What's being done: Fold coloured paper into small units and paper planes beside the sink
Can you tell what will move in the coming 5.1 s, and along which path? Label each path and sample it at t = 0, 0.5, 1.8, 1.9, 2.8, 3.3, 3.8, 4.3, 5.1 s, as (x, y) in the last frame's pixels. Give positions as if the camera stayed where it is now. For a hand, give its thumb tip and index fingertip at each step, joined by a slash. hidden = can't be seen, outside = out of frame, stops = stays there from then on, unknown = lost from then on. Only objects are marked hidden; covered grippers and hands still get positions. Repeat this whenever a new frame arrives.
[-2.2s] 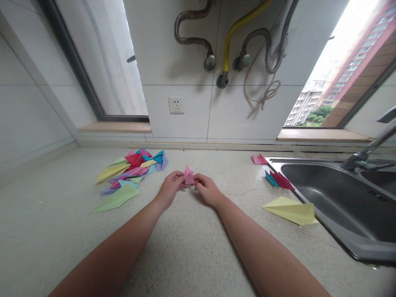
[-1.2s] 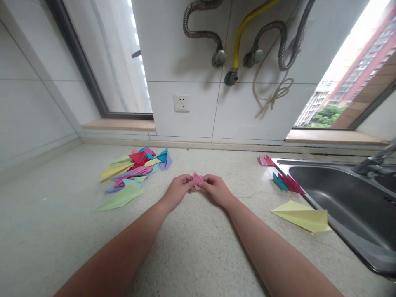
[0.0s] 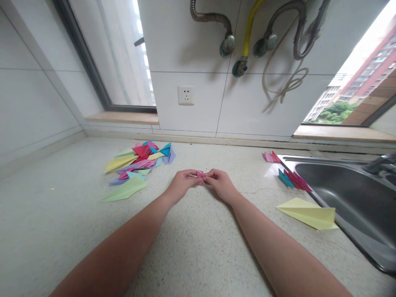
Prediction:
left hand: (203, 179)/(202, 175) (201, 179)/(203, 178) (200, 179)/(202, 176) (201, 182)/(202, 177) (202, 178)/(198, 178) (204, 180)/(204, 181) (205, 180)/(205, 181) (205, 183)/(202, 184) (201, 180)/(200, 182)

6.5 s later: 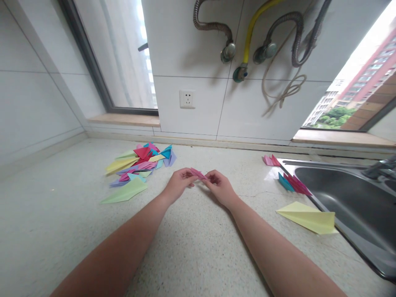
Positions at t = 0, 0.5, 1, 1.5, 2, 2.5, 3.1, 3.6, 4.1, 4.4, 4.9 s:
small pink folded paper plane: (198, 174) (198, 174) (199, 176) (201, 173) (199, 170) (205, 175) (249, 163) (252, 164) (259, 160) (261, 159) (263, 160)
left hand: (198, 177)/(199, 175) (200, 179)/(201, 176) (201, 181)/(202, 180) (202, 181)/(203, 179) (199, 178)/(199, 177) (205, 181)/(206, 181) (251, 166)/(248, 169) (253, 171)/(254, 170) (266, 173)/(261, 166) (269, 171)/(263, 164) (271, 173)/(265, 166)
right hand: (203, 180)/(205, 179) (204, 180)/(205, 181) (204, 180)/(204, 181) (205, 178)/(205, 178) (213, 174)/(210, 175) (246, 208)/(242, 212) (306, 189)/(301, 187) (345, 187)/(336, 186) (283, 194)/(281, 192) (276, 194)/(274, 192) (276, 194)/(273, 193)

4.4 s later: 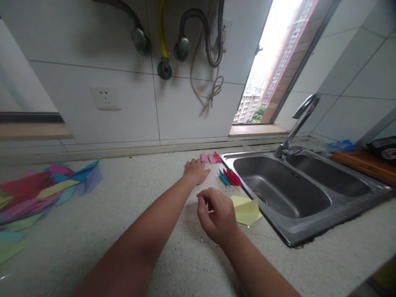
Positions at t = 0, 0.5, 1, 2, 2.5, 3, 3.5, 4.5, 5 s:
left hand: (210, 169)/(206, 163) (211, 170)/(207, 164) (212, 170)/(208, 162) (212, 170)/(210, 161) (218, 175)/(218, 169) (204, 178)/(205, 170) (159, 226)/(167, 205) (60, 242)/(83, 218) unknown
right hand: (201, 201)/(198, 201) (200, 201)/(197, 202) (200, 201)/(197, 201) (198, 201)/(195, 203) (195, 203)/(194, 205) (186, 217)/(182, 216) (170, 228)/(164, 213) (145, 214)/(145, 200) (146, 209)/(146, 200)

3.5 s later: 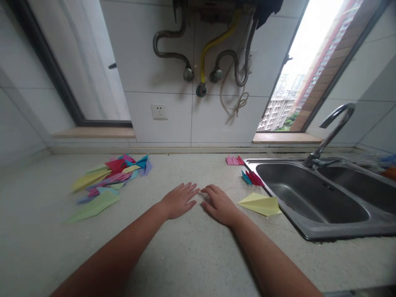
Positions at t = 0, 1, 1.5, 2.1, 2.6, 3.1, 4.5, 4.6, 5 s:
red paper plane: (116, 167) (116, 167) (115, 162) (113, 157) (168, 174) (183, 181) (184, 178) (184, 179) (181, 177)
left hand: (196, 202)/(200, 190) (146, 195)/(154, 186) unknown
right hand: (205, 203)/(200, 192) (186, 193)/(184, 185) (186, 190)/(185, 185) (187, 189)/(185, 184) (189, 187)/(187, 183) (185, 183)/(182, 181) (195, 176)/(196, 175) (197, 175)/(199, 172) (199, 179)/(200, 178)

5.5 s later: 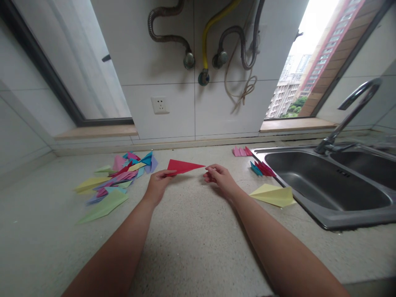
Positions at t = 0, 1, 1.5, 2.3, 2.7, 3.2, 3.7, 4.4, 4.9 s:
red paper plane: (183, 167) (187, 173) (186, 179) (185, 183) (187, 178) (189, 168) (191, 170) (211, 166) (208, 169)
left hand: (174, 176)/(175, 171) (178, 178)/(177, 172) (180, 180)/(181, 176) (184, 182)/(185, 178) (182, 178)/(184, 175) (175, 173)/(178, 172) (174, 172)/(179, 175) (179, 175)/(184, 175) (180, 177)/(186, 176)
right hand: (209, 168)/(207, 170) (202, 175)/(202, 173) (194, 187)/(193, 179) (189, 194)/(189, 184) (194, 186)/(195, 179) (207, 170)/(208, 164) (211, 169)/(209, 167) (213, 169)/(214, 166) (214, 169)/(215, 167)

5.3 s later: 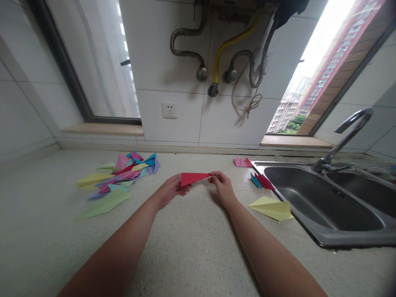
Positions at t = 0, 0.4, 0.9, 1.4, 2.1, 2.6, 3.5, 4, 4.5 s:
red paper plane: (194, 178) (193, 177) (195, 178) (197, 182) (196, 186) (196, 182) (200, 180) (204, 183) (246, 190)
left hand: (182, 177)/(189, 178) (182, 177)/(189, 178) (180, 175)/(189, 176) (192, 190)/(192, 181) (183, 188)/(186, 184) (183, 183)/(184, 181) (188, 183)/(187, 178) (193, 190)/(193, 181) (195, 195)/(197, 186)
right hand: (213, 176)/(210, 174) (207, 181)/(204, 179) (208, 180)/(205, 177) (198, 186)/(197, 183) (208, 182)/(205, 179) (207, 182)/(204, 179) (213, 179)/(212, 175) (217, 181)/(214, 177) (266, 189)/(261, 184)

